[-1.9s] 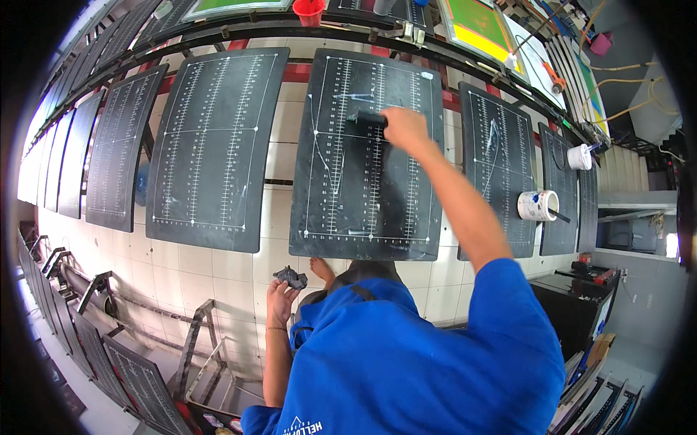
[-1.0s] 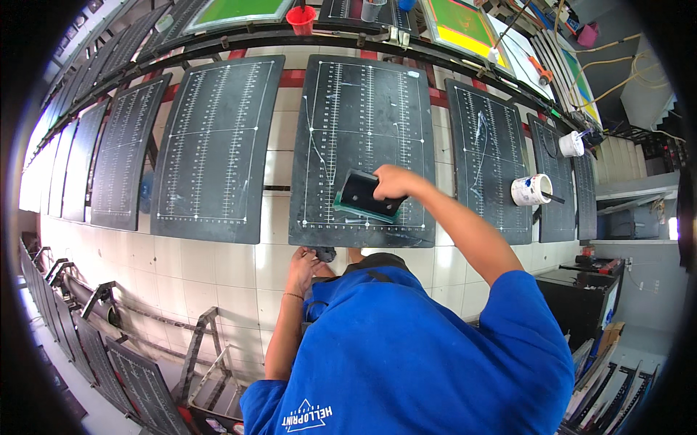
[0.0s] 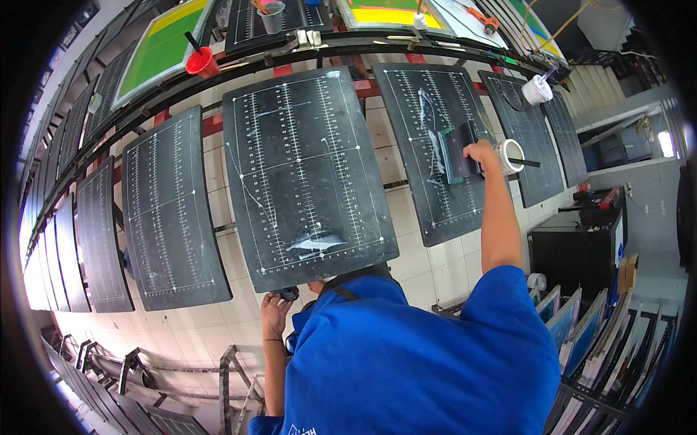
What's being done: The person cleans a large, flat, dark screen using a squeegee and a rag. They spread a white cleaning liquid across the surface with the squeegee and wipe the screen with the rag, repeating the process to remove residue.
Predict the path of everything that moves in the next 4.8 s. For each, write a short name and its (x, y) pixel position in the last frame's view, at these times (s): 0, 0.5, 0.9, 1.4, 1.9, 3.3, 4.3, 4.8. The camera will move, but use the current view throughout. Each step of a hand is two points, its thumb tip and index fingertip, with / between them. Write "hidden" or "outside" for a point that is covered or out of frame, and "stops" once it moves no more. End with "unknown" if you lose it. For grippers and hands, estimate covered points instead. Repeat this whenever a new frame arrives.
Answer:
black squeegee with green blade: (458, 152) (445, 194) (336, 273) (264, 143) (278, 189) (460, 180) (274, 166) (307, 246)
crumpled dark gray rag: (288, 294) (292, 290) (308, 287) (293, 295) (306, 293) (295, 289) (290, 296) (297, 289)
left hand: (277, 294)/(277, 292) (284, 290)/(285, 289) (298, 287)/(299, 284) (288, 299)/(289, 295) (299, 297)/(300, 293) (285, 287)/(286, 283) (284, 299)/(286, 295) (292, 294)/(294, 289)
right hand: (466, 152)/(473, 151) (455, 217)/(461, 210) (350, 285)/(338, 271) (286, 139)/(276, 136) (303, 190)/(287, 183) (469, 198)/(476, 195) (297, 162)/(287, 160) (329, 244)/(317, 237)

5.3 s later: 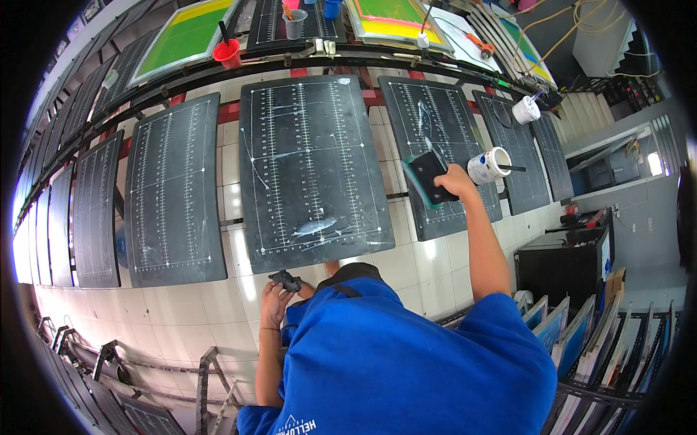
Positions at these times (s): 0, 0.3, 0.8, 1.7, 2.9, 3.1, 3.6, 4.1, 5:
black squeegee with green blade: (429, 178) (443, 189) (324, 248) (263, 188) (253, 96) (258, 135) (311, 104) (308, 163) (319, 81)
crumpled dark gray rag: (285, 281) (288, 281) (291, 289) (274, 311) (279, 318) (278, 305) (273, 310) (283, 293) (276, 298)
left hand: (280, 282)/(282, 280) (282, 282)/(284, 280) (286, 291)/(287, 288) (271, 314)/(271, 311) (277, 322)/(275, 322) (275, 309)/(274, 309) (268, 314)/(268, 312) (274, 293)/(275, 290) (269, 297)/(269, 295)
right hand: (436, 184)/(441, 178) (450, 198)/(455, 189) (339, 258)/(323, 244) (277, 195)/(265, 183) (268, 96)/(261, 92) (279, 134)/(266, 129) (326, 106)/(316, 98) (330, 166)/(315, 158) (338, 80)/(326, 74)

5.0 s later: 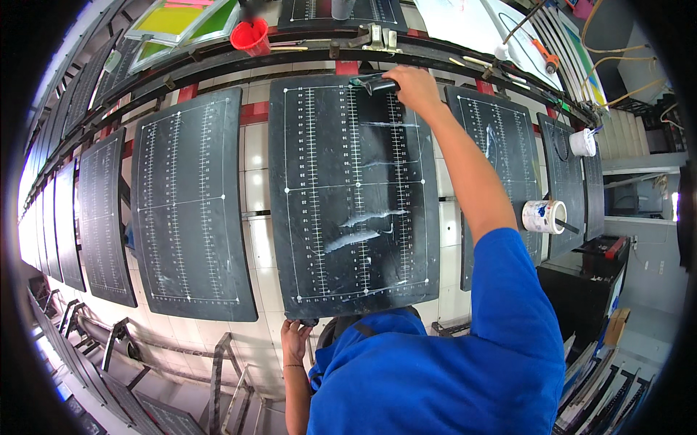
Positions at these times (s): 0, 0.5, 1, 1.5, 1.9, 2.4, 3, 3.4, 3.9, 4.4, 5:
black squeegee with green blade: (377, 85) (392, 187) (373, 150) (348, 82) (379, 239) (393, 106) (366, 259) (380, 197) (364, 301) (372, 278) (444, 214)
crumpled dark gray rag: (305, 321) (312, 315) (303, 320) (303, 323) (307, 316) (302, 323) (349, 304) (352, 308) (372, 299) (369, 294) (377, 304)
left hand: (297, 320)/(297, 316) (305, 311)/(304, 307) (296, 321)/(295, 319) (299, 327)/(299, 325) (301, 317)/(301, 315) (299, 327)/(297, 324) (340, 303)/(342, 298) (345, 309)/(350, 303) (362, 300)/(365, 296) (360, 296)/(362, 290) (373, 310)/(370, 304)
right hand: (401, 88)/(387, 77) (418, 201)/(406, 183) (387, 164)/(379, 148) (369, 84)/(359, 77) (402, 244)/(386, 231) (416, 114)/(405, 102) (372, 280)/(383, 270) (393, 210)/(392, 194) (388, 305)/(374, 294) (385, 281)/(381, 266) (460, 214)/(449, 204)

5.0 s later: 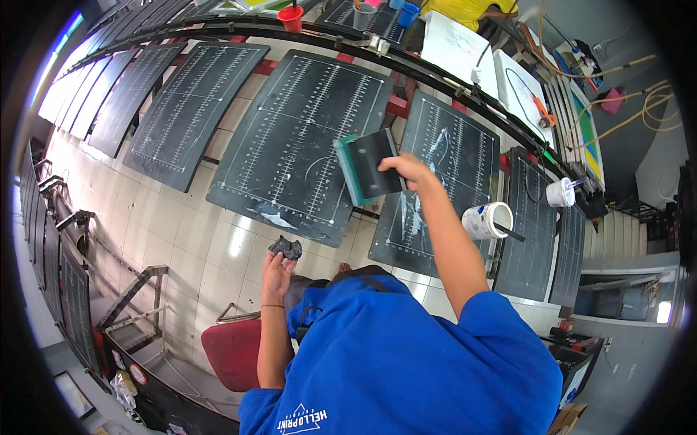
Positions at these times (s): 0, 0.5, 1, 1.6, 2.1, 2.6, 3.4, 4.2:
black squeegee with green blade: (368, 166) (452, 215) (463, 250) (255, 188) (237, 189) (315, 211) (345, 214) (355, 217)
crumpled dark gray rag: (286, 249) (305, 264) (256, 303) (263, 314) (283, 258) (316, 245) (361, 236) (364, 239)
left hand: (281, 252)/(281, 246) (300, 266)/(299, 263) (251, 307)/(254, 305) (262, 318)/(261, 313) (279, 260)/(281, 258) (311, 247)/(313, 246) (350, 239)/(349, 228) (352, 242)/(349, 231)
right hand: (381, 167)/(378, 164) (455, 230)/(464, 229) (463, 268)/(472, 266) (275, 177)/(258, 175) (255, 177)/(239, 182) (336, 202)/(315, 206) (370, 206)/(347, 209) (382, 209)/(358, 212)

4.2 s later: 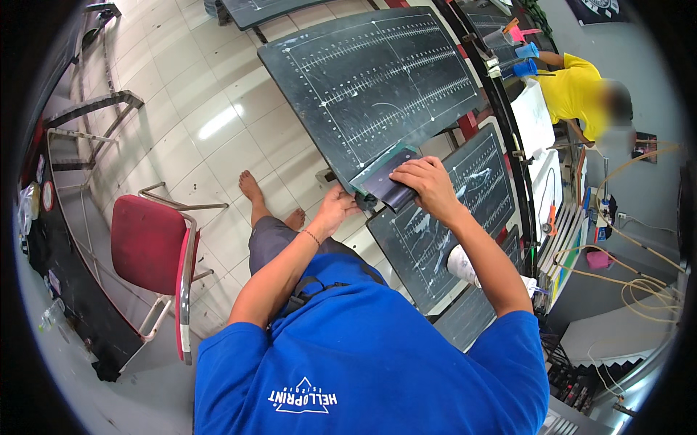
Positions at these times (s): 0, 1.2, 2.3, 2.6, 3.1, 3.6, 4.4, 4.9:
black squeegee with green blade: (387, 177) (368, 170) (390, 158) (436, 193) (404, 258) (367, 151) (376, 179) (414, 238)
crumpled dark gray rag: (365, 202) (354, 207) (337, 194) (337, 196) (337, 201) (332, 196) (356, 201) (363, 201)
left hand: (353, 197)/(356, 185) (343, 201)/(347, 193) (330, 193)/(332, 187) (331, 195)/(333, 190) (331, 201)/(332, 195) (326, 195)/(329, 190) (350, 193)/(353, 183) (353, 199)/(358, 192)
right hand: (414, 190)/(396, 176) (386, 190)/(379, 168) (405, 169)/(405, 165) (449, 205)/(447, 201) (415, 283)/(420, 268) (393, 169)/(379, 148) (398, 190)/(382, 176) (433, 253)/(422, 238)

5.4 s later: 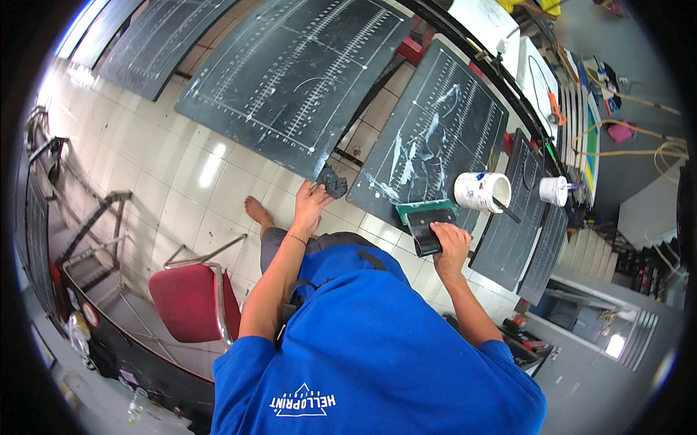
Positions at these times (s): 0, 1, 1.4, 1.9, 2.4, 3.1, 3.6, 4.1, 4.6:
black squeegee with green blade: (428, 224) (443, 234) (297, 179) (317, 109) (302, 108) (358, 25) (305, 56) outside (281, 51)
crumpled dark gray rag: (332, 183) (311, 192) (295, 195) (274, 199) (252, 180) (217, 175) (211, 171) (190, 187) (182, 196)
left hand: (325, 186)/(322, 176) (300, 190)/(303, 185) (290, 190)/(296, 189) (267, 192)/(274, 191) (246, 174)/(252, 170) (211, 174)/(215, 168) (204, 169)/(208, 163) (185, 191)/(187, 186) (178, 202)/(177, 196)
right hand: (439, 241)/(433, 226) (442, 262)/(450, 238) (302, 209)/(304, 177) (322, 132)/(322, 107) (312, 130)/(309, 105) (373, 40)/(372, 26) (314, 63)/(316, 51) outside/(363, 2) (300, 59)/(300, 54)

